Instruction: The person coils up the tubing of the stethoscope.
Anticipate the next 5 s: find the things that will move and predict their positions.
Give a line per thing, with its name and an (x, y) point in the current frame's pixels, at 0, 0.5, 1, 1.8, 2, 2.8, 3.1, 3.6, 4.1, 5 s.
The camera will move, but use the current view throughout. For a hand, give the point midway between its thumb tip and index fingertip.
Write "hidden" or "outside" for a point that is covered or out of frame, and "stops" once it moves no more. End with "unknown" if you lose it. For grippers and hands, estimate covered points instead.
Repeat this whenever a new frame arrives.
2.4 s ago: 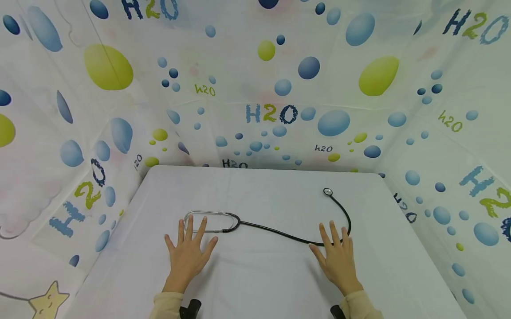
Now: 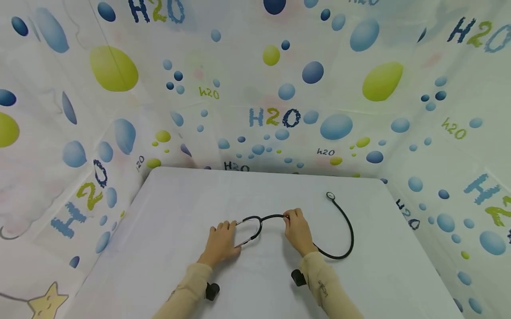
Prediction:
stethoscope with black tubing: (275, 215) (273, 216) (269, 229) (268, 234) (265, 230) (269, 227) (267, 229) (267, 224) (267, 226) (262, 209)
left hand: (232, 235) (231, 237) (239, 227) (249, 237) (253, 238) (255, 234) (252, 233) (247, 227) (244, 229) (240, 216)
right hand: (278, 217) (275, 220) (266, 237) (262, 238) (257, 244) (256, 228) (255, 224) (258, 214) (260, 214) (259, 224)

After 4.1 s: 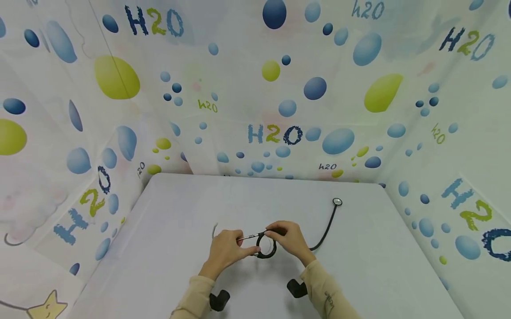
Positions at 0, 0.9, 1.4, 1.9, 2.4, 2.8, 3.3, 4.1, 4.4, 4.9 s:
stethoscope with black tubing: (267, 245) (261, 227) (259, 225) (259, 227) (267, 242) (276, 252) (278, 251) (279, 256) (280, 258) (277, 261)
left hand: (243, 248) (238, 234) (238, 233) (238, 234) (249, 250) (253, 255) (252, 256) (253, 259) (255, 260) (255, 264)
right hand: (259, 231) (258, 243) (256, 244) (258, 247) (261, 253) (264, 252) (265, 243) (267, 245) stops

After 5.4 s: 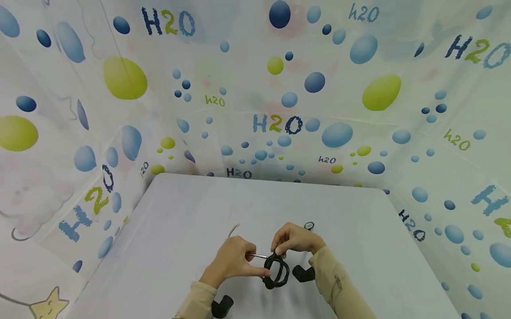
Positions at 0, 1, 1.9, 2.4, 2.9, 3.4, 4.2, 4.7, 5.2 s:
stethoscope with black tubing: (275, 270) (262, 231) (253, 225) (258, 242) (268, 255) (270, 255) (273, 267) (276, 263) (265, 248)
left hand: (253, 268) (242, 241) (236, 234) (244, 249) (248, 257) (246, 258) (249, 271) (250, 269) (243, 257)
right hand: (268, 252) (253, 231) (253, 250) (254, 251) (255, 254) (256, 252) (263, 254) (266, 240) (268, 244)

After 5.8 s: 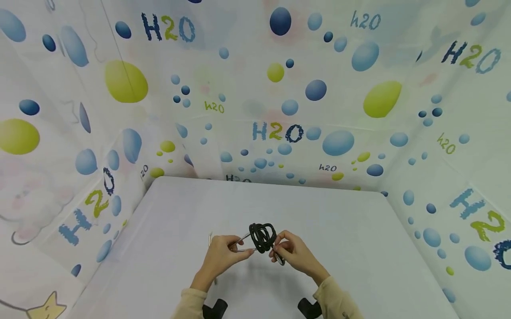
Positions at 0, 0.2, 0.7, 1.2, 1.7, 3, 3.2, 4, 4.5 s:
stethoscope with black tubing: (262, 237) (261, 237) (262, 241) (260, 242) (266, 250) (257, 226) (256, 224) (263, 247) (259, 237)
left hand: (242, 249) (242, 249) (242, 253) (242, 255) (247, 263) (242, 241) (241, 240) (248, 259) (246, 256)
right hand: (268, 247) (265, 248) (265, 254) (263, 250) (268, 254) (265, 237) (264, 237) (259, 243) (260, 243)

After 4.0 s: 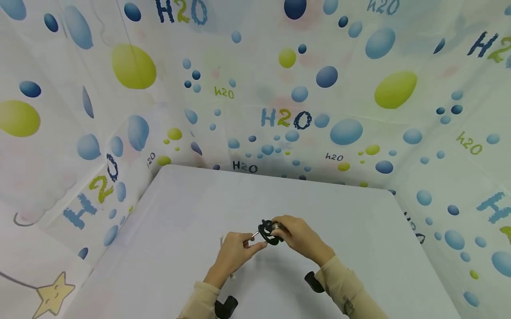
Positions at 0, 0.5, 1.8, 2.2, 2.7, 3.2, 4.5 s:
stethoscope with black tubing: (269, 232) (265, 223) (268, 224) (267, 223) (265, 224) (266, 225) (263, 219)
left hand: (254, 243) (252, 240) (252, 238) (250, 236) (249, 239) (249, 239) (246, 229)
right hand: (265, 228) (266, 228) (269, 226) (266, 219) (263, 224) (266, 224) (265, 218)

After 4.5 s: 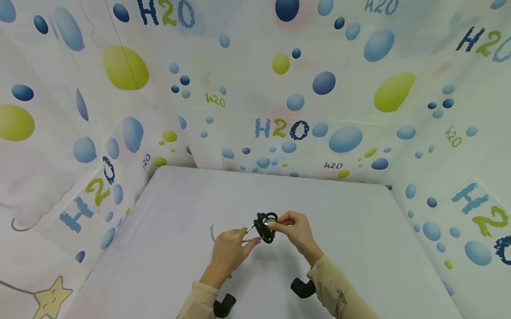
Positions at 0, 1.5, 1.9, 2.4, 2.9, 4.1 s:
stethoscope with black tubing: (265, 227) (273, 232) (281, 236) (280, 225) (277, 222) (280, 232)
left hand: (248, 239) (256, 242) (261, 248) (262, 238) (258, 236) (260, 244)

